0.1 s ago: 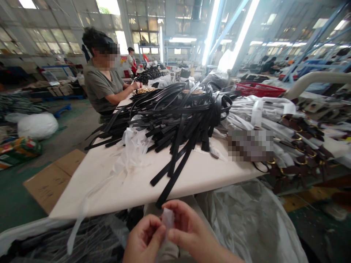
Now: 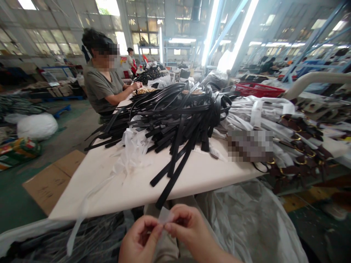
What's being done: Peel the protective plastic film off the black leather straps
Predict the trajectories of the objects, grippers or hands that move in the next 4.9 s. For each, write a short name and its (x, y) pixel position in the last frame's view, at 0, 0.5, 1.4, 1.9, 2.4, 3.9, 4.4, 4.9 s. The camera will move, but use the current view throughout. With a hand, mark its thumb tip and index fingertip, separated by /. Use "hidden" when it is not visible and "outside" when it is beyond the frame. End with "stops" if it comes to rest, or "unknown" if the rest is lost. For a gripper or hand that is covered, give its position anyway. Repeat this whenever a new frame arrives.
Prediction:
black leather strap: (180, 169) (181, 165) (175, 167) (166, 173) (163, 173) (151, 188) (131, 218) (148, 212)
clear plastic film sleeve: (165, 218) (148, 210) (143, 200) (134, 197) (141, 191) (123, 214) hidden hidden
left hand: (164, 224)/(161, 227) (149, 206)/(146, 217) (140, 199)/(147, 204) (130, 198)/(137, 196) (136, 191)/(142, 192) (126, 211)/(124, 205) unknown
right hand: (163, 231)/(168, 227) (168, 196)/(161, 192) (151, 200)/(154, 198) (155, 188)/(161, 184) (161, 176)/(165, 177) (153, 192)/(147, 187) (130, 235)/(142, 216) (144, 232)/(150, 220)

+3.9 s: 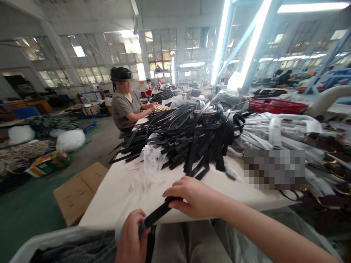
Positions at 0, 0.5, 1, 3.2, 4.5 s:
black leather strap: (167, 205) (151, 235) (166, 231) outside (151, 200)
clear plastic film sleeve: (142, 228) hidden hidden outside (149, 201)
right hand: (171, 208)/(165, 202) (156, 244)/(163, 230) (166, 246)/(169, 236) outside (202, 157)/(199, 156)

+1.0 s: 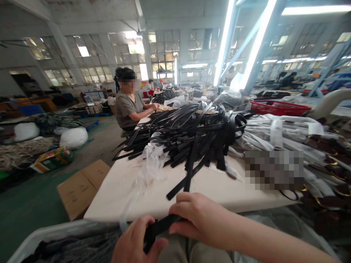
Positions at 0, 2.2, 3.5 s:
black leather strap: (167, 221) outside (151, 195)
clear plastic film sleeve: hidden outside (151, 195)
right hand: (168, 234)/(170, 226) outside (203, 154)/(200, 154)

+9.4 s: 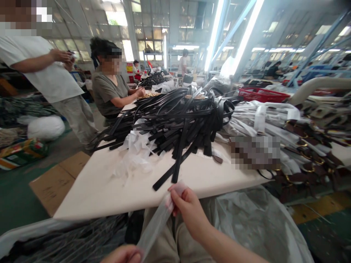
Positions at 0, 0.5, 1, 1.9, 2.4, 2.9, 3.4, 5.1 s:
black leather strap: (179, 155) (179, 155) (179, 155) (188, 122) (188, 120) (188, 123) (176, 135) (123, 207)
clear plastic film sleeve: (156, 223) (157, 215) (157, 222) (153, 171) (153, 171) (154, 168) (154, 165) hidden
right hand: (171, 189)/(169, 193) (171, 189)/(176, 196) (165, 197)/(170, 197) (178, 129)/(177, 128) (179, 132)/(177, 132) (179, 134)/(176, 136) (162, 150)/(160, 152) (112, 207)/(112, 216)

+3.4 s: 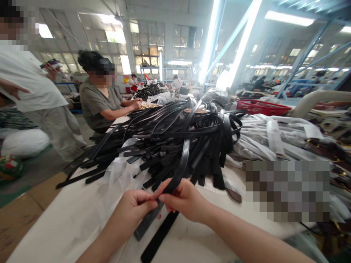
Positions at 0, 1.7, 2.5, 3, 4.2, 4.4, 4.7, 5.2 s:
black leather strap: (166, 226) (166, 226) (166, 226) (166, 226) (175, 219) (180, 222) (212, 247) (198, 223)
clear plastic film sleeve: hidden hidden hidden hidden (119, 254) (119, 254) (123, 244) outside

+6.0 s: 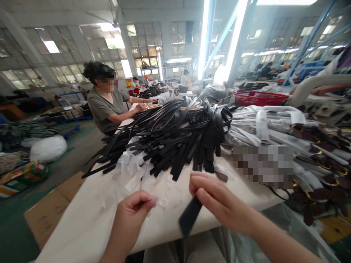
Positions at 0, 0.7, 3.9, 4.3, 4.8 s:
black leather strap: (196, 201) (187, 197) (170, 163) (175, 135) (175, 140)
clear plastic film sleeve: (154, 199) (142, 209) (132, 188) (160, 170) (162, 172)
left hand: (156, 200)/(154, 205) (149, 219)/(145, 225) (129, 203)/(120, 210) (169, 157)/(168, 162) (169, 158)/(169, 165)
right hand: (200, 192)/(198, 204) (172, 211)/(177, 212) (218, 139)/(222, 143) (186, 124)/(189, 120) (168, 146)/(169, 149)

